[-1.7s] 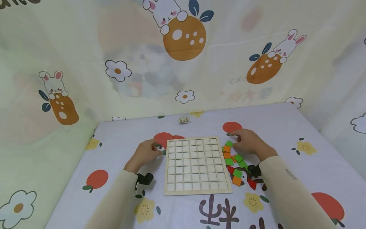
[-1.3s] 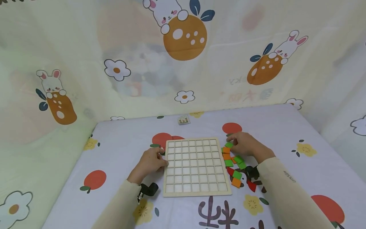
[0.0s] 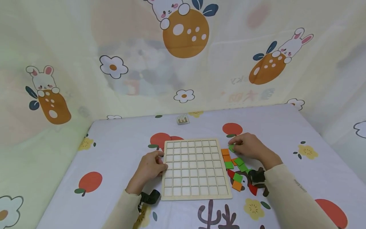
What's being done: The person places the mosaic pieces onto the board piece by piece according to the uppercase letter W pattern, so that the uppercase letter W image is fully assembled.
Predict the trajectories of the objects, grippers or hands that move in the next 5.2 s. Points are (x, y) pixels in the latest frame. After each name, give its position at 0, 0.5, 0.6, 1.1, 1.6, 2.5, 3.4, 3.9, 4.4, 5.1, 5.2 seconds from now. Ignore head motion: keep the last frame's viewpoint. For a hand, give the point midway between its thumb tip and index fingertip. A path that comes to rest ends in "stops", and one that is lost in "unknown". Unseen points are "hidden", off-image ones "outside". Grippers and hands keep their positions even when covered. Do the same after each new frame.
green square tile: (232, 148) (235, 148) (235, 149) (225, 148) (213, 152) (209, 156) stops
right hand: (235, 145) (239, 149) (239, 150) (228, 148) (217, 152) (214, 156) (213, 156) (213, 155) (215, 151) (231, 148) (230, 149)

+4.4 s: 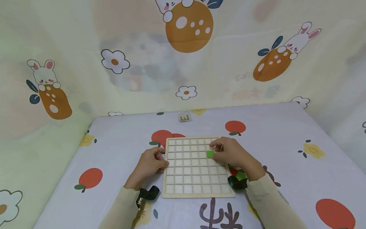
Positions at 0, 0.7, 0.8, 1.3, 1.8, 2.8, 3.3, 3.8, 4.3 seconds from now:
orange square tile: (228, 150) (228, 150) (228, 150) (228, 149) (228, 147) (228, 147) (218, 152) (212, 159) (212, 160)
right hand: (217, 149) (234, 146) (233, 147) (233, 149) (231, 144) (232, 147) (223, 153) (217, 160) (217, 161)

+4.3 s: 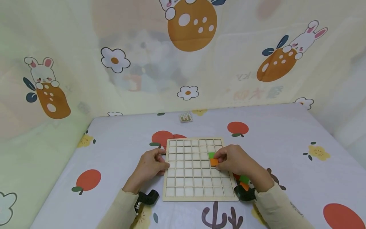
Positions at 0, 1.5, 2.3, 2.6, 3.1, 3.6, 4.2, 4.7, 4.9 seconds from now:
green square tile: (245, 162) (245, 162) (245, 162) (245, 162) (245, 162) (242, 160) (229, 161) (219, 166) (217, 169)
right hand: (219, 163) (220, 163) (237, 148) (242, 153) (247, 163) (245, 162) (232, 163) (223, 167) (222, 169)

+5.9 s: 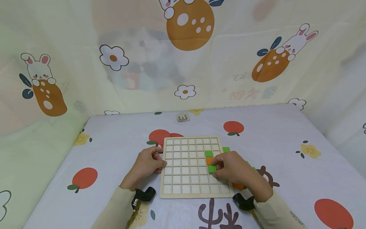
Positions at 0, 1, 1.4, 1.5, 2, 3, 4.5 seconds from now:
red quarter-circle tile: (232, 172) (232, 172) (232, 172) (232, 172) (232, 172) (232, 169) (218, 176)
right hand: (217, 169) (217, 169) (217, 169) (217, 168) (230, 162) (236, 170) (224, 172)

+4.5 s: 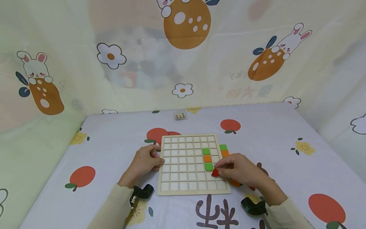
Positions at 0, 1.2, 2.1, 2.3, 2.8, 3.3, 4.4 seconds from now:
right hand: (221, 169) (216, 170) (215, 172) (215, 172) (215, 171) (224, 158) (238, 157)

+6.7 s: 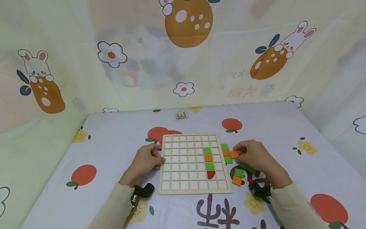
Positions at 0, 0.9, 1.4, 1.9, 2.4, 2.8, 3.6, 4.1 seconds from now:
orange square tile: (234, 154) (218, 153) (204, 154) (196, 156) (193, 157) stops
right hand: (238, 155) (222, 154) (209, 155) (201, 157) (199, 158) stops

